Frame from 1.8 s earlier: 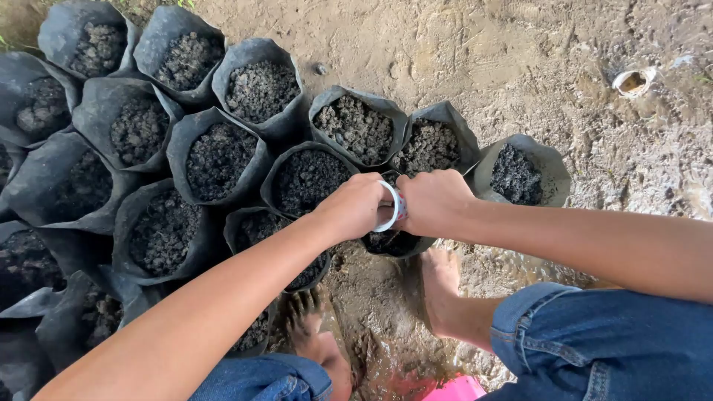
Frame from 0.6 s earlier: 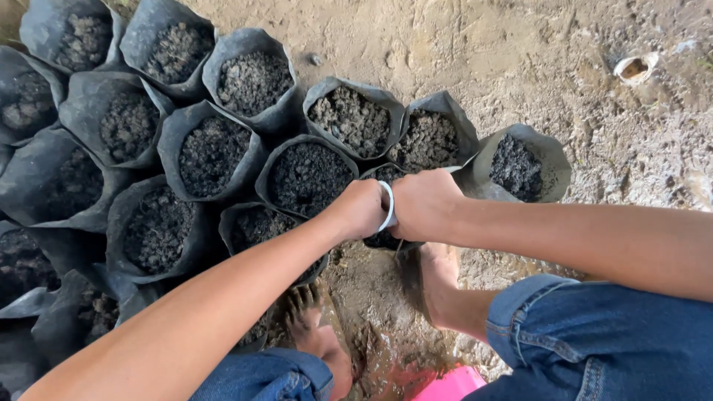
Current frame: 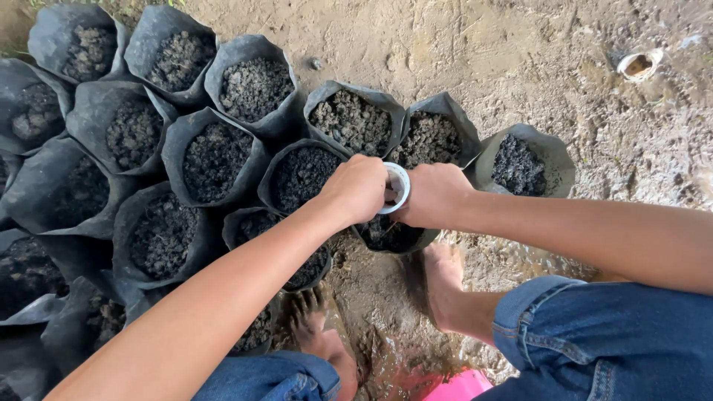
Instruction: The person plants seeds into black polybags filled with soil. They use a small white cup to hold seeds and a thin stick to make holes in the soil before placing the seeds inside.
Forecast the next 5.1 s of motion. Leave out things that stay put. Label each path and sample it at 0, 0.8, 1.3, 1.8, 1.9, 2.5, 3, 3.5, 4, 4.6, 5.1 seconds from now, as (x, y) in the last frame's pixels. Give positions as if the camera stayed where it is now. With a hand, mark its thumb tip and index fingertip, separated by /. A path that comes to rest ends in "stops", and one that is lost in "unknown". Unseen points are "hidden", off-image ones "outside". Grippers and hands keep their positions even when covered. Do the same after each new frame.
small white cup with red dots: (393, 188) (381, 128) stops
thin wooden stick: (389, 227) hidden hidden (401, 206) (407, 204) (407, 203) (401, 206) (405, 202) stops
left hand: (387, 193)/(380, 196) (363, 130)/(357, 135) (377, 136)/(364, 135) (388, 159)/(378, 164) (396, 191)/(387, 194) (394, 214)/(390, 200) (390, 202)/(384, 210) (395, 212)/(380, 206) (392, 204)/(380, 210) (393, 210)/(385, 204) (390, 206)/(378, 204)
right hand: (389, 214)/(414, 203) (396, 214)/(410, 191) (411, 209)/(417, 198) (413, 201)/(422, 202) (418, 196)/(439, 206) (425, 193)/(443, 202) (415, 190)/(431, 197) (415, 188)/(436, 197) (418, 189)/(442, 201) stops

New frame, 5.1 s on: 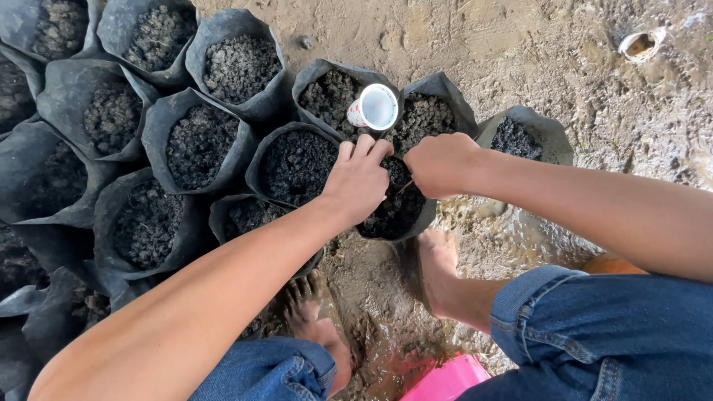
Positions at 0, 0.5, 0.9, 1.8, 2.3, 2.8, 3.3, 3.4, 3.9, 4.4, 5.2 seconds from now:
left hand: (385, 192)/(372, 190) (395, 207)/(370, 197) (406, 193)/(388, 190) (391, 200)/(372, 201) (393, 196)/(377, 201) (390, 196)/(376, 200) (388, 192)/(368, 192) (390, 198)/(364, 196) (390, 209)/(375, 179) (389, 201)/(369, 194) (387, 184)/(371, 184)
right hand: (415, 172)/(439, 186) (409, 175)/(421, 180) (405, 178)/(400, 177) (415, 172)/(435, 178) (408, 176)/(407, 179) (405, 178)/(411, 181) (413, 173)/(423, 176) (415, 177)/(427, 179) (417, 180)/(430, 184) (417, 176)/(440, 184) (410, 172)/(422, 176)

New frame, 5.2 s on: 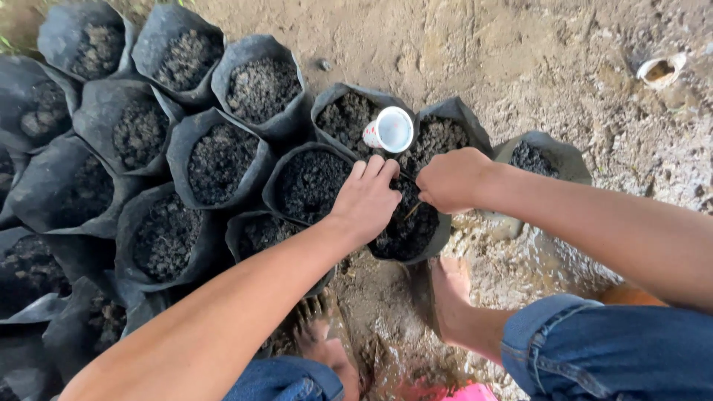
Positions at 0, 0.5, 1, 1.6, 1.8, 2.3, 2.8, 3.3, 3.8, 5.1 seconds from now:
thin wooden stick: (413, 208) (398, 202) (402, 207) (402, 199) (398, 200) (397, 223) (395, 214) (402, 223) (409, 231) (394, 192)
left hand: (400, 204)/(384, 204) (377, 186)/(380, 198) (369, 184)/(369, 196) (363, 194)/(355, 209) (365, 189)/(357, 210) (358, 201)/(354, 210) (356, 200)/(354, 210) (355, 201)/(353, 209) (359, 202)/(357, 212) (364, 187)/(361, 202)
right hand: (424, 193)/(435, 197) (409, 188)/(422, 194) (412, 192)/(422, 197) (413, 185)/(422, 186) (402, 187)/(409, 194) (405, 207)/(412, 218) (405, 199)/(409, 210) (397, 218)/(398, 228) (414, 215)/(417, 220) (404, 189)/(404, 191)

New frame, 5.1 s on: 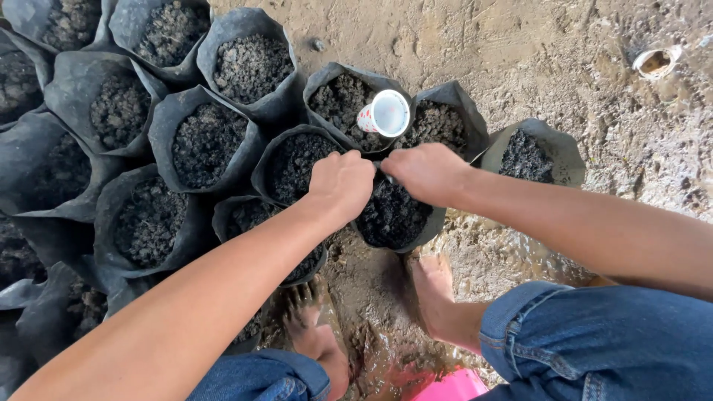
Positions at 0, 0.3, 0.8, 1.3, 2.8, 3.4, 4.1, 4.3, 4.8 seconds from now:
small white cup with red dots: (385, 114) (385, 114) (385, 114) (385, 114) (385, 114) (378, 116) (344, 133) (305, 135) (268, 167)
thin wooden stick: (389, 178) (388, 191) hidden hidden (418, 184) (420, 189) (371, 190) (321, 198) (275, 196)
left hand: (359, 172)/(354, 188) (359, 169)/(366, 175) (360, 171)/(373, 170) (370, 181)/(362, 182) (395, 177)/(379, 173) (360, 127)/(359, 132) (317, 141)/(318, 151) (275, 147)/(271, 160) (224, 199)/(235, 191)
right hand: (399, 175)/(399, 177) (393, 177)/(398, 189) (403, 169)/(410, 179) (406, 173)/(407, 178) (426, 173)/(431, 175) (426, 169)/(442, 178) (377, 157)/(384, 164) (326, 167)/(334, 171) (274, 165)/(281, 162)

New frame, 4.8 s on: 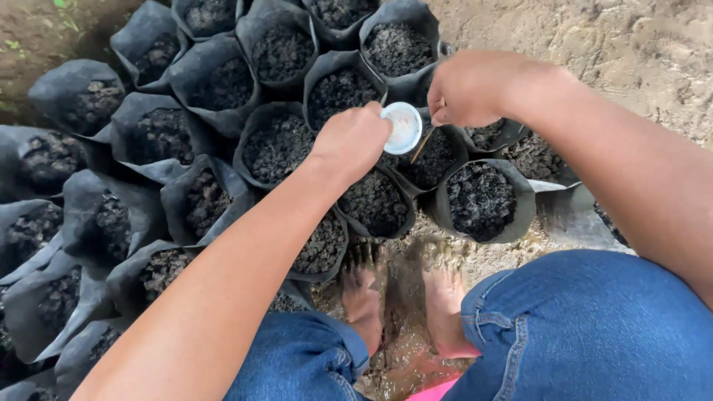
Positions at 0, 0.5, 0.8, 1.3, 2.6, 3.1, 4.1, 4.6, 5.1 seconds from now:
small white cup with red dots: (400, 128) (396, 146) (390, 156) (387, 174) (376, 132) (385, 144) (402, 152) stops
thin wooden stick: (422, 145) (399, 154) (416, 153) (435, 191) (407, 177) (417, 189) (433, 192) (427, 192) (427, 193)
left hand: (363, 140)/(371, 137) (360, 152)/(370, 151) (359, 167)/(369, 163) (367, 189)/(365, 177) (369, 138)/(381, 140) (372, 149)/(383, 156) (369, 91)/(397, 135) (391, 154)/(396, 155) (405, 159)/(405, 161)
right hand: (439, 117)/(436, 119) (409, 131)/(417, 141) (423, 130)/(439, 135) (418, 160)/(439, 153) (390, 158)/(392, 128) (406, 166)/(409, 135) (418, 172)/(423, 147) (411, 174)/(412, 149) (397, 170)/(417, 148)

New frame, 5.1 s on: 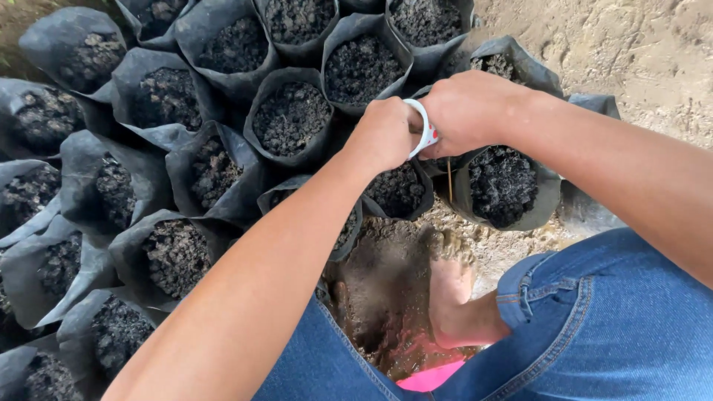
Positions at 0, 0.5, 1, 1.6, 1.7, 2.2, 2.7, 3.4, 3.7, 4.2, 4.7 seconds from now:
small white cup with red dots: (421, 129) (416, 106) (396, 105) (402, 116) (406, 114) (405, 115) (406, 113) (405, 116) (403, 118) (393, 128) (396, 127)
thin wooden stick: (450, 179) (443, 161) (424, 162) hidden hidden hidden hidden hidden (415, 175) (416, 177) hidden
left hand: (429, 142)/(429, 143) (412, 114)/(415, 118) (375, 118)/(376, 104) (381, 128)/(384, 106) (383, 123)/(387, 106) (381, 132)/(386, 104) (379, 126)/(387, 106) (381, 126)/(386, 109) (374, 133)/(383, 116) (370, 141)/(377, 123) (370, 135)/(379, 121)
right hand: (420, 152)/(443, 130) (425, 151)/(441, 99) (448, 137)/(426, 144) (435, 170)/(447, 186) (418, 181)/(421, 185) (428, 173)/(434, 190) (424, 158)/(428, 166) (416, 170)/(427, 179) (426, 152)/(437, 161) (432, 157)/(445, 167) (389, 187)/(407, 193)

